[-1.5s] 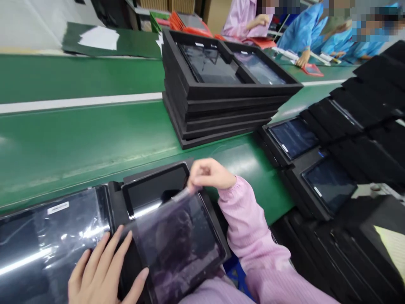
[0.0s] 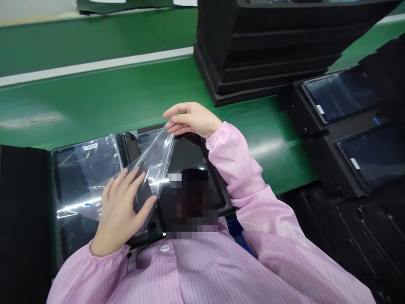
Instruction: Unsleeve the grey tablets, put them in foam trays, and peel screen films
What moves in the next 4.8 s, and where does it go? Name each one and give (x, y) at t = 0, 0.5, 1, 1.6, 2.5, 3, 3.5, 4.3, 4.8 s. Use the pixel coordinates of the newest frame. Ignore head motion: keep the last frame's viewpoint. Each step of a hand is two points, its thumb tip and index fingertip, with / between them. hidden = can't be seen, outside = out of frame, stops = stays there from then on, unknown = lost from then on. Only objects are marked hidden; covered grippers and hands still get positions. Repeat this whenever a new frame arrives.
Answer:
clear screen film: (147, 169) (145, 171) (145, 168) (177, 176) (167, 181) (158, 203) (87, 210) (62, 206) hidden
black-screened tablet: (182, 177) (182, 177) (182, 177) (182, 177) (171, 180) (163, 199) (110, 199) (78, 202) (88, 204)
film-covered tablet: (85, 194) (85, 194) (85, 194) (85, 194) (105, 193) (102, 197) (99, 200) (104, 204) (111, 162)
left hand: (151, 194)/(145, 173) (154, 193)/(147, 172) (153, 194)/(146, 173) (135, 191)/(87, 166) (81, 219)/(71, 209) unknown
right hand: (170, 119)/(164, 117) (172, 118)/(167, 116) (174, 118)/(168, 118) (223, 119)/(221, 108) (189, 174)/(205, 162) (192, 182)/(201, 168) (170, 187)/(177, 153) (133, 181)/(147, 152) (120, 201)/(142, 194)

